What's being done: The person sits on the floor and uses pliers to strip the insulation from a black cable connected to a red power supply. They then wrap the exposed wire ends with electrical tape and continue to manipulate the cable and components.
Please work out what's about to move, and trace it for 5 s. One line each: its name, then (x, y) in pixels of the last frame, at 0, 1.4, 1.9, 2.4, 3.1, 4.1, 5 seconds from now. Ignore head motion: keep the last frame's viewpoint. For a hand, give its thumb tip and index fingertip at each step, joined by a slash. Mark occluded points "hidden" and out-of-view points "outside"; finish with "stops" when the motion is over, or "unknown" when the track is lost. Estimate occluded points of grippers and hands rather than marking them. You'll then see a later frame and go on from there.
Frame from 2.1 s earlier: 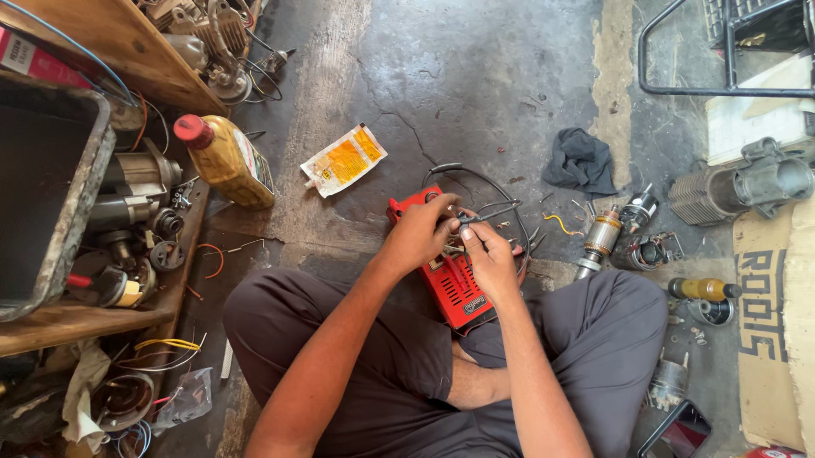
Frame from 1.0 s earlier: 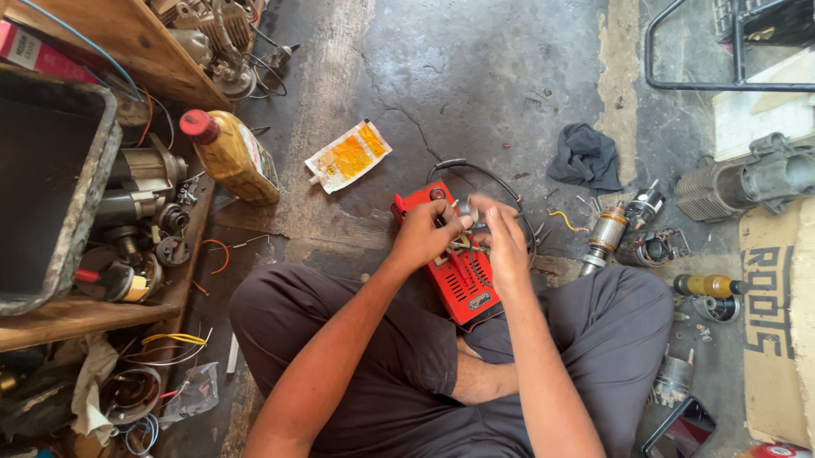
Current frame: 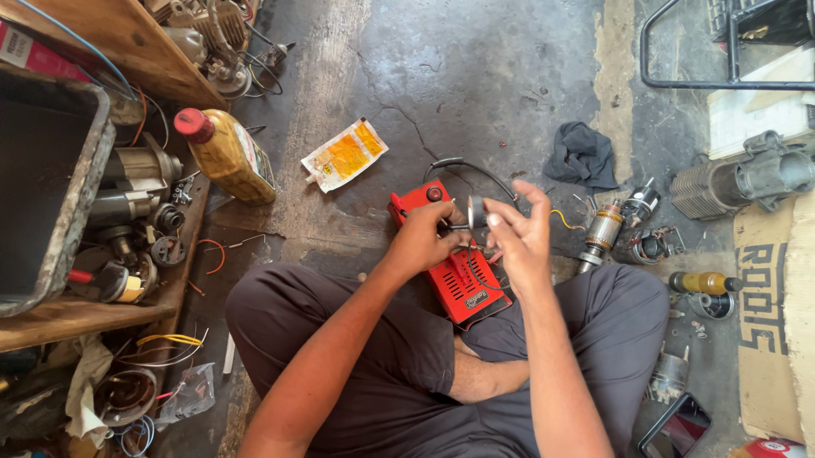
roll of black electrical tape: (476, 212) (472, 235) (457, 210) (471, 238) (462, 212) (483, 227) (494, 235)
left hand: (466, 236)/(457, 228) (472, 232)/(467, 224) (465, 214)/(459, 196) (466, 225)/(466, 213) (473, 222)/(463, 193) (479, 233)/(461, 241) (482, 252)/(473, 241)
right hand: (491, 217)/(515, 186) (484, 219)/(476, 216) (498, 229)/(509, 218) (478, 244)/(500, 239) (481, 248)/(487, 229) (503, 228)/(491, 213) (511, 241)/(534, 217)

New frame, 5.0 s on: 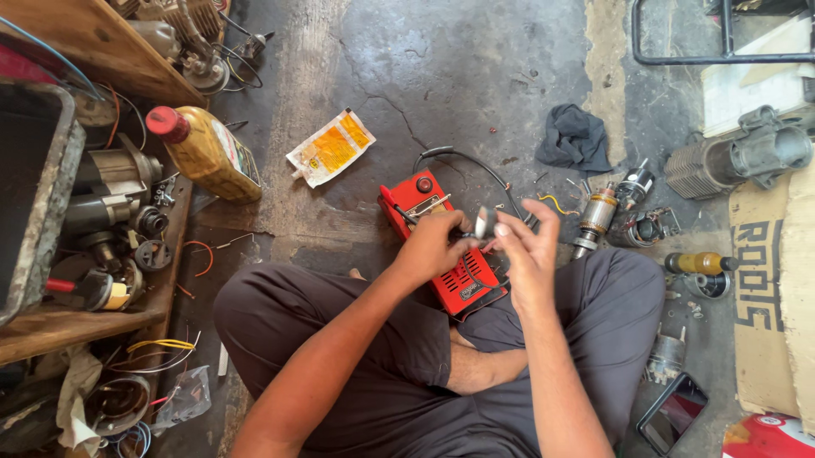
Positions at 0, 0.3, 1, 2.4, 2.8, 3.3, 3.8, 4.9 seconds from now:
roll of black electrical tape: (484, 224) (470, 217) (490, 224) (473, 223) (493, 234) (482, 228) (484, 239) (543, 210)
left hand: (473, 242)/(464, 231) (471, 218)/(455, 230) (474, 240)/(464, 227) (475, 225)/(457, 235) (474, 234)/(473, 226) (478, 239)/(466, 235) (469, 238)/(476, 227) (470, 205)/(492, 151)
right hand: (502, 230)/(524, 204) (503, 238)/(506, 228) (517, 226)/(492, 214) (477, 240)/(476, 228) (515, 234)/(503, 224) (482, 239)/(479, 234) (489, 239)/(486, 238) (519, 207)/(528, 198)

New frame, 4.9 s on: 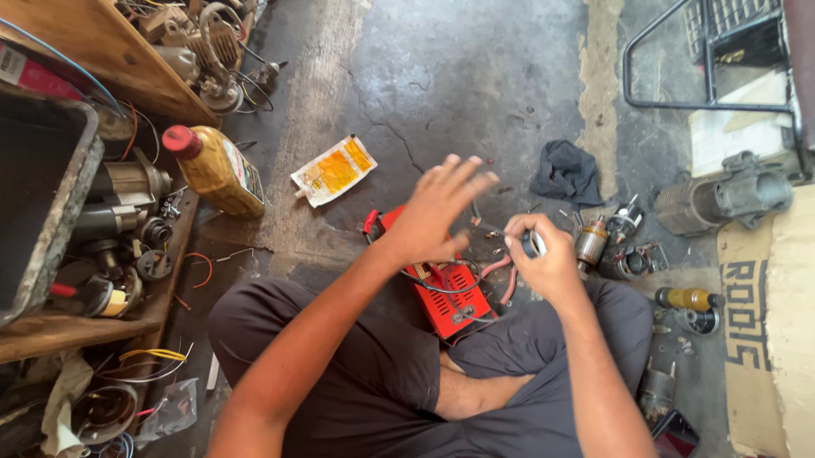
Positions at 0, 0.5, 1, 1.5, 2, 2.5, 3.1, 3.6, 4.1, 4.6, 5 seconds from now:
roll of black electrical tape: (532, 243) (540, 235) (492, 272) (478, 237) (472, 234) (476, 242) (479, 225) (471, 242) (483, 246) (466, 257) (476, 256)
black cable: (484, 225) (502, 228) (503, 211) (512, 215) (511, 230) (502, 224) (489, 241) (480, 233) (483, 233) (480, 242) (481, 232)
left hand: (464, 234)/(486, 185) (486, 247)/(483, 229) (469, 217)/(470, 214) (464, 232)/(475, 188) (463, 232)/(468, 219) (461, 224)/(468, 215) (466, 241)/(456, 224) (465, 253)/(472, 229) (463, 250)/(470, 235) (466, 242)/(467, 231) (462, 243)/(470, 228)
right hand: (510, 239)/(519, 231) (519, 230)/(523, 215) (489, 273)/(506, 262) (476, 243)/(471, 240) (472, 246)/(468, 234) (486, 252)/(478, 244) (495, 228)/(486, 219) (479, 228)/(480, 229) (487, 238)/(486, 226) (470, 256)/(467, 249) (478, 247)/(482, 235)

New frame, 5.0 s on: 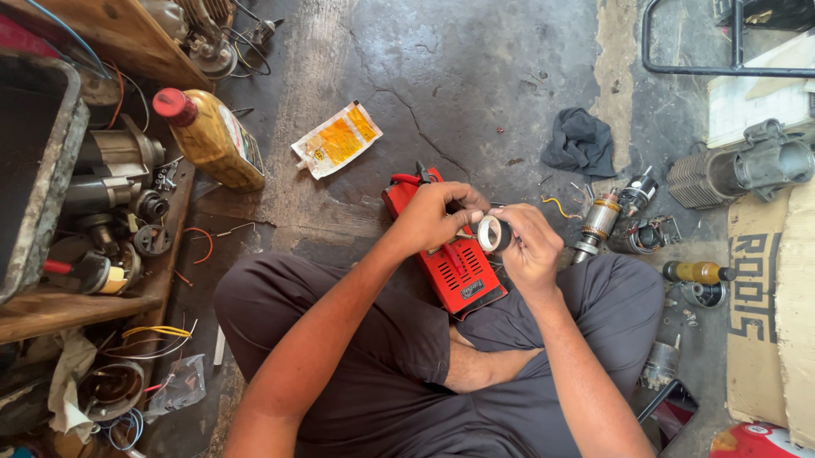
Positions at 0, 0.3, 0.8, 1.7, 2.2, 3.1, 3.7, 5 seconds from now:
roll of black electrical tape: (493, 233) (485, 209) (492, 200) (489, 235) (498, 206) (500, 207) (520, 224) (493, 228)
black cable: (498, 206) (500, 223) (506, 211) (499, 211) (503, 217) (506, 219) (497, 216) (507, 215)
left hand: (477, 218)/(486, 202) (484, 237)/(484, 185) (471, 231)/(495, 200) (475, 216)/(489, 196) (475, 226)/(497, 200) (477, 229)/(501, 205) (486, 226)/(490, 212) (482, 224)/(495, 207)
right hand: (495, 223)/(501, 210) (489, 209)/(494, 189) (497, 205)/(494, 199) (506, 232)/(495, 216) (506, 200)/(513, 186) (509, 203)/(513, 194) (523, 218)/(525, 207) (515, 230)/(514, 213)

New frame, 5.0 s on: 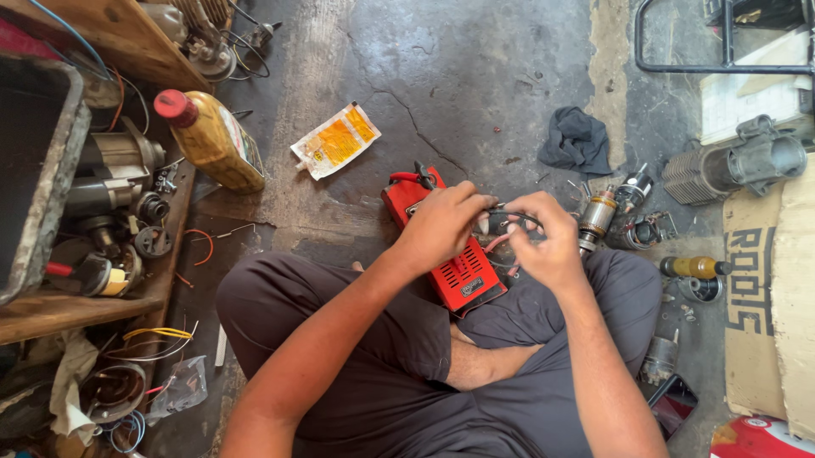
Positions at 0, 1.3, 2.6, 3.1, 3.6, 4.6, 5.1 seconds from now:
roll of black electrical tape: (490, 223) (500, 228) (472, 195) (495, 220) (498, 224) (502, 228) (483, 198)
black cable: (503, 209) (509, 210) (508, 208) (509, 209) (520, 203) (514, 206) (519, 201)
left hand: (479, 218)/(492, 202) (491, 246)/(499, 183) (495, 212)/(482, 177) (496, 211)/(493, 200) (492, 248)/(506, 200) (493, 245)/(495, 201) (494, 213)/(485, 178)
right hand: (512, 224)/(510, 207) (514, 217)/(507, 201) (516, 213)/(517, 205) (515, 218)/(516, 211) (528, 207)/(530, 197) (526, 206)/(528, 197) (533, 202)/(534, 195)

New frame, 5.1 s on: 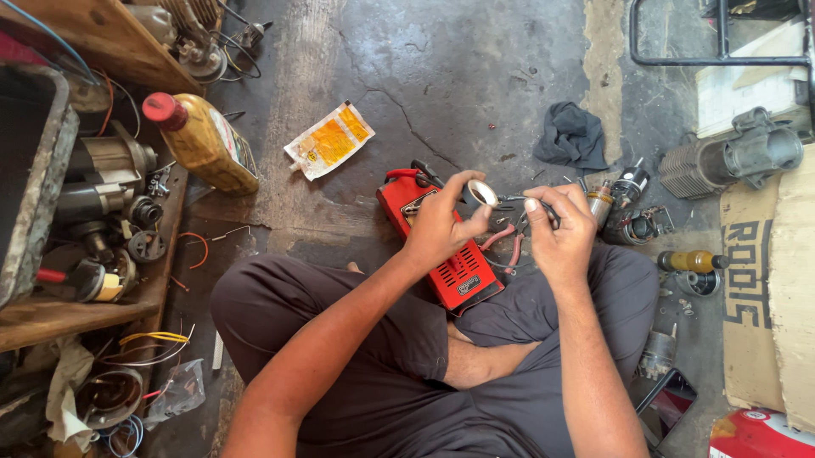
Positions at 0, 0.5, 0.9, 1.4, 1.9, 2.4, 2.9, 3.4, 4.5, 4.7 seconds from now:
roll of black electrical tape: (479, 196) (495, 211) (497, 214) (477, 184) (496, 211) (481, 197) (495, 207) (487, 216) (477, 193) (487, 201)
black cable: (514, 198) (514, 203) (517, 190) (515, 198) (518, 193) (519, 191) (517, 194) (497, 197) (503, 211) (514, 214)
left hand: (490, 211)/(481, 176) (489, 202)/(495, 188) (497, 227)/(497, 184) (492, 200)/(477, 163) (503, 234)/(497, 187) (498, 210)/(484, 173) (487, 203)/(490, 187) (481, 199)/(485, 193) (485, 192)/(482, 182) (480, 209)/(487, 187)
right hand: (528, 200)/(529, 192) (523, 202)/(526, 194) (529, 192)/(529, 185) (530, 197)/(532, 190) (532, 193)/(535, 185) (537, 190)/(539, 182) (530, 194)/(532, 184) (502, 223)/(497, 208) (492, 242)/(498, 224) (492, 223)/(491, 211)

